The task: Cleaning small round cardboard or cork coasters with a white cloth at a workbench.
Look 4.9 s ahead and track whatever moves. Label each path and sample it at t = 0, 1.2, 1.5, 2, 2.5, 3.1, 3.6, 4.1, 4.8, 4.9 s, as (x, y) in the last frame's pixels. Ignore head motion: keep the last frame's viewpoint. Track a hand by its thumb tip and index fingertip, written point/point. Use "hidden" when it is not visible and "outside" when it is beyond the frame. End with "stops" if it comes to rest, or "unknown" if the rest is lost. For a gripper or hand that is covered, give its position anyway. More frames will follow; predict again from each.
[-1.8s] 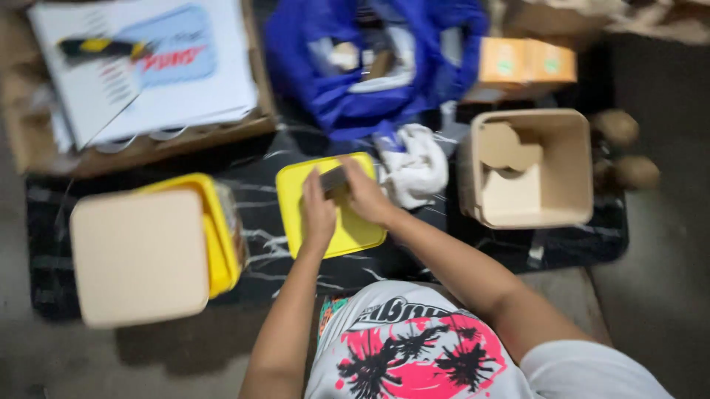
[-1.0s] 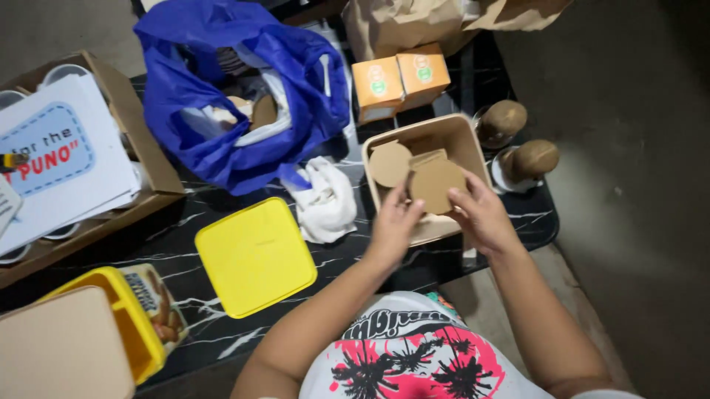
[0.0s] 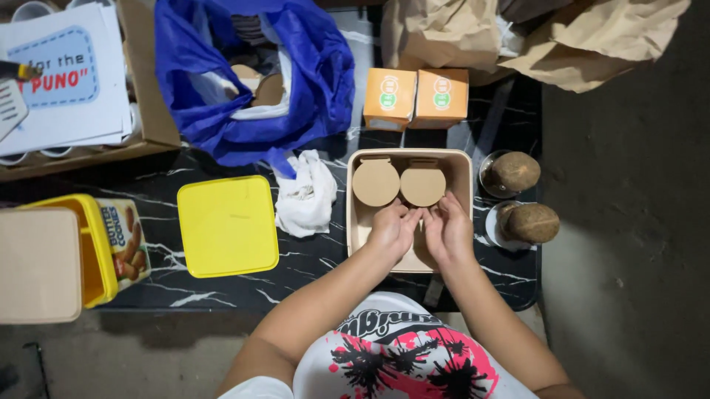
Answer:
small stack of round brown coasters: (423, 185) (434, 174) stops
white cloth: (306, 195) (306, 195) (306, 195) (306, 195) (306, 195) (306, 195) (298, 194) (254, 204) (251, 191) (238, 194)
round brown coaster with tab: hidden hidden hidden hidden (247, 108) (205, 127) (229, 173) (239, 172) (251, 170) hidden
blue fabric bag: (253, 75) (253, 75) (242, 63) (245, 63) (262, 76) stops
left hand: (406, 210)/(407, 193) (216, 142)/(223, 132) (235, 103)/(240, 84) (223, 138)/(226, 134) (231, 118)/(236, 112) (195, 139)/(197, 139) (228, 186)/(224, 180) (254, 204)/(252, 185) (248, 178)/(248, 164) (260, 176)/(259, 166)
right hand: (445, 199)/(442, 189) (299, 172)/(306, 146) (261, 127)/(260, 120) (248, 89)/(245, 84) (265, 106)/(264, 111) (272, 114)/(275, 118) (280, 186)/(286, 182) (224, 210)/(221, 201) (231, 176)/(224, 166) (221, 187)/(211, 173)

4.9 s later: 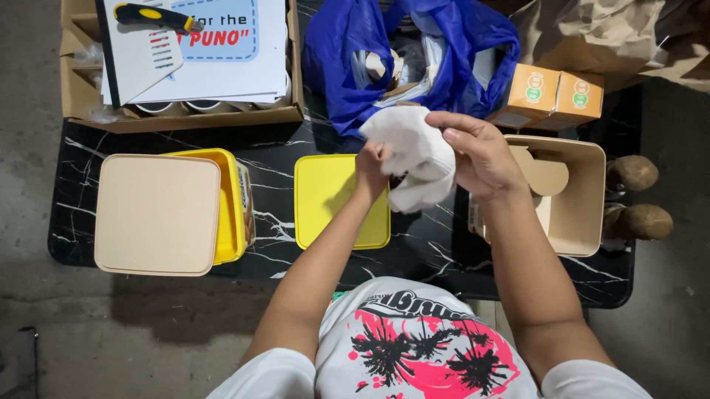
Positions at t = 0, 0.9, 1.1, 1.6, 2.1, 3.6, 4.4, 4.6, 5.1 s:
white cloth: (413, 155) (408, 162) (399, 167) (415, 197) (401, 177) (417, 183) (402, 155) stops
left hand: (396, 151)/(393, 143) (410, 169)/(414, 152) (406, 171)/(412, 158) (415, 163)/(411, 130) (389, 136)/(388, 133) (405, 148)/(421, 148) (401, 139)/(421, 138) (427, 164)/(431, 152) (415, 145)/(410, 135)
right hand: (447, 132)/(434, 119) (426, 132)/(425, 120) (410, 149)/(406, 128) (414, 132)/(418, 133) (410, 133)/(405, 139) (434, 121)/(425, 122) (412, 153)/(408, 142) (426, 138)/(414, 134) (425, 134)/(418, 130)

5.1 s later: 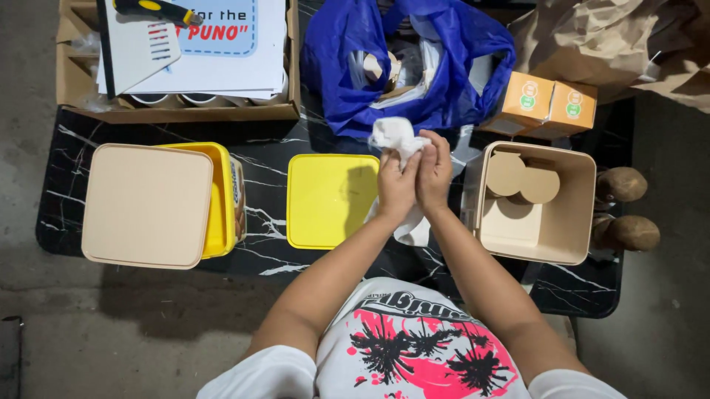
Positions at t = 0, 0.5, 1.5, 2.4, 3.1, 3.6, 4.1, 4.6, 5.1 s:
white cloth: (402, 166) (416, 184) (427, 183) (430, 180) (436, 170) (429, 171) (416, 187) (414, 195) (422, 194)
round brown coaster with tab: hidden hidden (420, 137) (329, 158) (313, 178) stops
round brown coaster with tab: hidden hidden hidden hidden (396, 90) (393, 77) (398, 96) (403, 117) (409, 139)
left hand: (416, 153)/(412, 143) (404, 156)/(409, 150) (408, 146)/(417, 151) (319, 137)/(321, 133) (388, 111)/(393, 102) (389, 86)/(387, 85) (420, 135)/(418, 126) (415, 150)/(414, 141) (413, 160)/(411, 147)
right hand: (426, 143)/(420, 139) (443, 137)/(442, 144) (458, 144)/(454, 151) (468, 140)/(468, 143) (498, 133)/(481, 123) (480, 133)/(464, 129) (429, 121)/(432, 95) (424, 133)/(427, 106) (433, 113)/(432, 96)

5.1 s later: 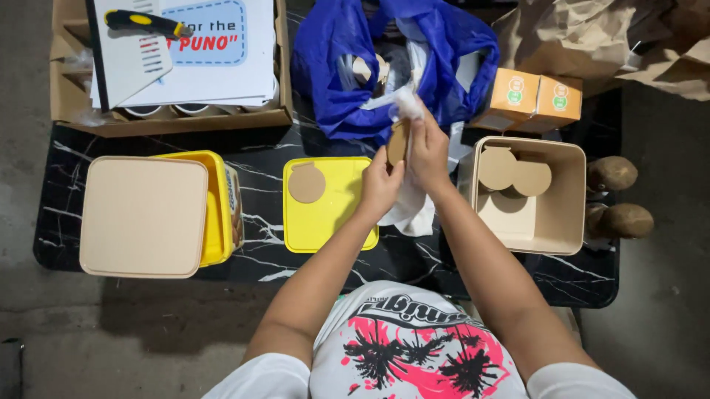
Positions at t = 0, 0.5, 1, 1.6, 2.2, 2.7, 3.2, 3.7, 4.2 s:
white cloth: (413, 197) (410, 193) (409, 188) (408, 194) (404, 190) (401, 184) (399, 197) (416, 187) (406, 188)
round brown coaster with tab: (397, 144) (410, 138) (404, 135) (404, 154) (391, 138) (397, 133) (391, 144) (312, 186) (306, 190)
left hand: (403, 164)/(400, 151) (395, 149)/(386, 137) (389, 136)/(391, 127) (394, 141)/(394, 134) (376, 132)/(380, 135) (380, 128)/(386, 133) (379, 141)/(379, 141) (302, 189)/(300, 186) (297, 198)/(281, 189)
right hand: (419, 118)/(417, 101) (433, 148)/(429, 141) (425, 134)/(422, 124) (421, 141)/(416, 130) (413, 133)/(412, 120) (414, 133)/(418, 117) (402, 150)/(400, 139) (437, 139)/(436, 126) (408, 139)/(399, 113)

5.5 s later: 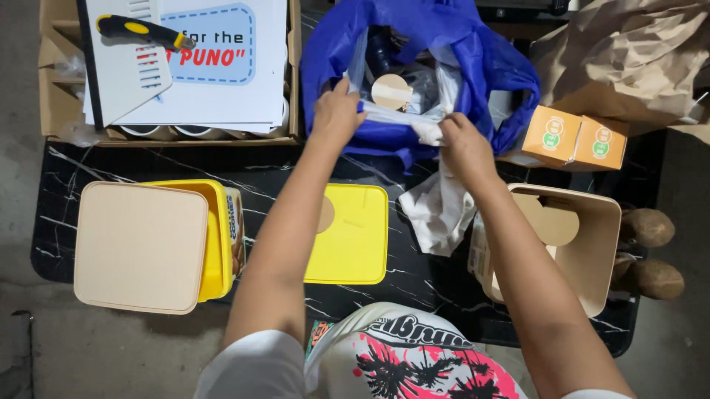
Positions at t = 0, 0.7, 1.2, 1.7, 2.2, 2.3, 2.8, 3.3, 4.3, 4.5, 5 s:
white cloth: (438, 203) (422, 206) (426, 204) (421, 201) (420, 199) (423, 202) (432, 213) (434, 213) (428, 206) (426, 206) (442, 191)
tall stack of brown coasters: hidden hidden hidden hidden hidden hidden (391, 69) (406, 96) (401, 84) stops
blue fabric bag: (416, 78) (411, 80) (405, 81) (402, 80) (398, 79) (399, 78) (405, 78) (410, 79) (397, 59) (400, 56) (418, 64)
left hand: (365, 116)/(357, 99) (381, 90)/(376, 84) (331, 74)/(326, 76) (326, 72)/(326, 71) (328, 68)/(324, 67) (339, 68)/(335, 61) (385, 86)/(374, 62) (389, 116)/(397, 96) (352, 113)/(339, 77) (355, 117)/(344, 78) (402, 103)/(397, 37)
right hand: (448, 138)/(441, 128) (404, 136)/(397, 126) (397, 136)/(393, 124) (395, 137)/(392, 128) (394, 136)/(391, 126) (397, 140)/(394, 131) (412, 161)/(406, 149) (424, 162)/(420, 138) (410, 146)/(410, 108) (412, 143)/(413, 109) (456, 141)/(457, 109)

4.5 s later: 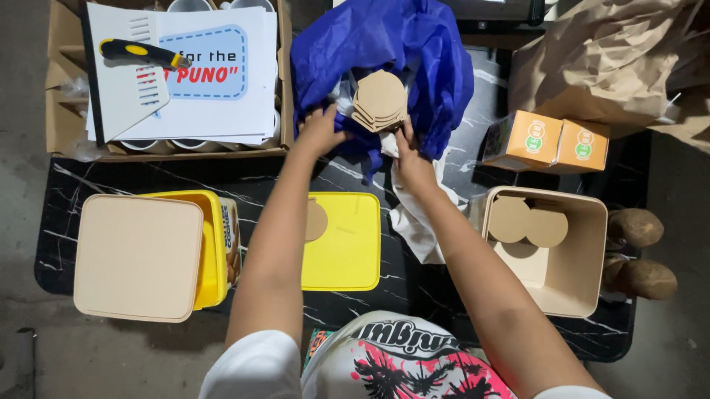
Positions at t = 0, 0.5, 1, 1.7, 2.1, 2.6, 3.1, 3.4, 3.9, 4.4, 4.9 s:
white cloth: (415, 219) (428, 205) (451, 189) (430, 210) (430, 224) (430, 219) (429, 219) (425, 195) (430, 194) (437, 212) (441, 216)
round brown coaster with tab: hidden (386, 92) (388, 88) (401, 196) (416, 195) (425, 187) (411, 179) (416, 183) (426, 190) (435, 196) (438, 191)
blue fabric bag: (383, 78) (401, 84) stops
left hand: (343, 136)/(330, 100) (385, 122)/(377, 61) (385, 104)/(377, 63) (410, 196)/(410, 187) (412, 205)/(407, 194) (407, 188)/(407, 183) (406, 183)/(389, 163) (400, 180)/(411, 166) (419, 201)/(425, 181) (430, 209)/(431, 195) (430, 210)/(425, 205)
right hand: (398, 159)/(398, 126) (438, 156)/(436, 126) (497, 139)/(476, 122) (422, 165)/(411, 174) (449, 147)/(438, 162) (458, 161)/(430, 168) (437, 179)/(435, 181) (417, 191)/(406, 189) (449, 174)/(437, 162) (473, 177)/(452, 181) (467, 173)/(444, 179)

